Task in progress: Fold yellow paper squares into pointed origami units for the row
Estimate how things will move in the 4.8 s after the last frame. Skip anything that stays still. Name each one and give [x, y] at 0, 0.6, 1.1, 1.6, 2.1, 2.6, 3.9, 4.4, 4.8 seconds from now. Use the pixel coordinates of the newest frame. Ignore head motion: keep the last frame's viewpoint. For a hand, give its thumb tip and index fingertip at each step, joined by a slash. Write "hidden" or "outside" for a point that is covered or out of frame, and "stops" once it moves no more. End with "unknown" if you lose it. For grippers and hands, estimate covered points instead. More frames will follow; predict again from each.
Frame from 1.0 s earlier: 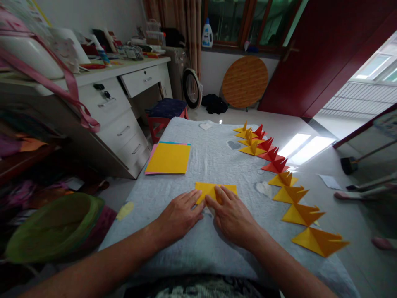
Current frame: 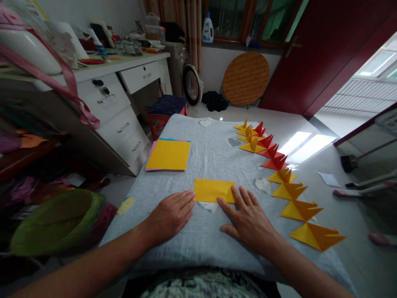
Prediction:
left hand: [191, 211]/[197, 203] [188, 210]/[196, 204] [198, 189]/[199, 185] [204, 200]/[205, 172] [202, 194]/[207, 180] [206, 201]/[200, 166] [205, 207]/[209, 202] [202, 198]/[200, 201] [200, 190]/[200, 176]
right hand: [221, 227]/[218, 199] [240, 229]/[238, 203] [220, 200]/[220, 175] [216, 200]/[213, 180] [217, 189]/[213, 184] [224, 182]/[220, 185] [234, 210]/[213, 197] [230, 195]/[223, 196] [229, 192]/[229, 184]

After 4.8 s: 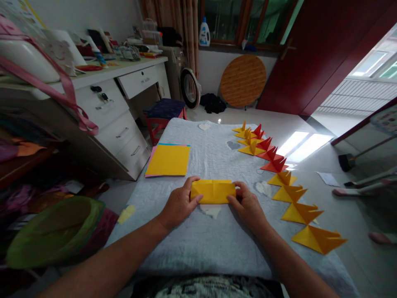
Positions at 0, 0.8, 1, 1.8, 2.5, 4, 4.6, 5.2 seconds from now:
left hand: [201, 195]/[200, 181] [200, 193]/[203, 195] [199, 193]/[202, 195] [196, 191]/[199, 190] [194, 192]/[199, 190] [194, 191]/[199, 189] [195, 191]/[199, 188] [193, 194]/[198, 189]
right hand: [230, 196]/[230, 189] [232, 197]/[230, 193] [230, 196]/[227, 198] [229, 197]/[226, 195] [228, 197]/[224, 195] [228, 195]/[223, 195] [212, 203]/[210, 189] [209, 205]/[209, 189]

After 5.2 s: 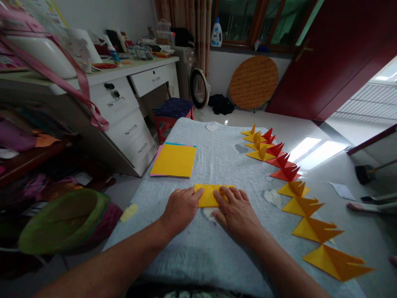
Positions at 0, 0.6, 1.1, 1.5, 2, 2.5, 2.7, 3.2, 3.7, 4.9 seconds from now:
left hand: [197, 198]/[202, 192] [196, 195]/[201, 190] [198, 195]/[200, 193] [210, 210]/[213, 206] [203, 223]/[207, 208] [196, 222]/[202, 209] [201, 224]/[212, 207] [215, 231]/[221, 203] [201, 230]/[205, 209] [193, 223]/[197, 213]
right hand: [213, 211]/[213, 194] [210, 214]/[211, 196] [214, 202]/[215, 200] [215, 202]/[216, 201] [216, 209]/[214, 203] [207, 229]/[202, 204] [206, 231]/[204, 204] [225, 212]/[216, 204] [217, 224]/[205, 204] [239, 229]/[236, 206]

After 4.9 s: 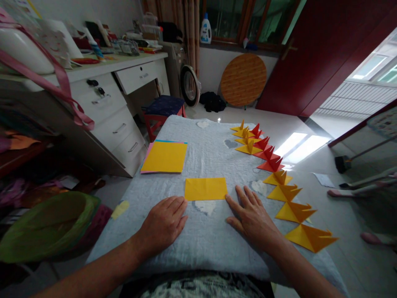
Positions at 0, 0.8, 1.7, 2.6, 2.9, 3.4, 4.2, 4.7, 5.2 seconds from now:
yellow origami paper sheet: [206, 189] [208, 190] [206, 175] [204, 179] [204, 181] [205, 181] [205, 178] stops
left hand: [185, 214]/[189, 205] [201, 202]/[200, 175] [193, 185]/[194, 186] [195, 192]/[202, 191] [194, 196]/[204, 190] [198, 199]/[201, 193] [194, 194]/[198, 197] [202, 194]/[200, 199] [198, 185]/[195, 189]
right hand: [229, 217]/[226, 196] [221, 189]/[219, 172] [233, 181]/[230, 181] [227, 187]/[222, 185] [222, 190]/[216, 185] [217, 196]/[212, 195] [225, 192]/[219, 190] [222, 189]/[218, 191] [225, 186]/[223, 188]

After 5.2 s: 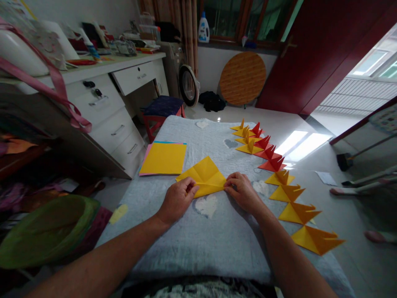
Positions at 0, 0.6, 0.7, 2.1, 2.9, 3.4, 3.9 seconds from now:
left hand: [198, 187]/[196, 191] [194, 186]/[193, 189] [193, 185]/[193, 189] [192, 183]/[192, 186] [196, 189]/[198, 194] [210, 218]/[211, 191] [209, 217]/[211, 191]
right hand: [226, 187]/[224, 189] [226, 185]/[226, 189] [226, 185]/[226, 189] [226, 185]/[227, 188] [227, 184]/[228, 188] [227, 184]/[229, 188] [236, 183]/[233, 183]

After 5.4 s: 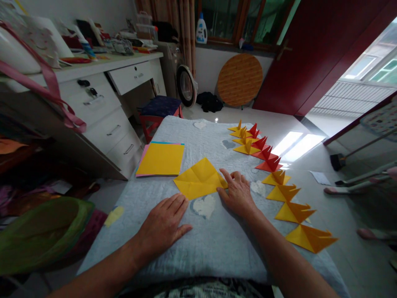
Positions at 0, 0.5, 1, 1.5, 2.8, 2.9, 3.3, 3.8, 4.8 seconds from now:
yellow origami paper sheet: [200, 180] [200, 180] [203, 178] [212, 179] [203, 176] [205, 178] [210, 184] [206, 184] [203, 185]
left hand: [189, 224]/[189, 203] [184, 218]/[187, 207] [181, 202]/[186, 185] [190, 191]/[201, 187] [196, 189]/[198, 189] [197, 191]/[199, 191] [203, 206]/[205, 210] [202, 202]/[202, 205] [205, 208]/[202, 210]
right hand: [220, 187]/[220, 171] [229, 182]/[225, 173] [226, 186]/[219, 188] [234, 180]/[230, 183] [217, 196]/[211, 193] [219, 190]/[214, 193] [230, 184]/[224, 189] [226, 192]/[219, 192] [226, 189]/[219, 192]

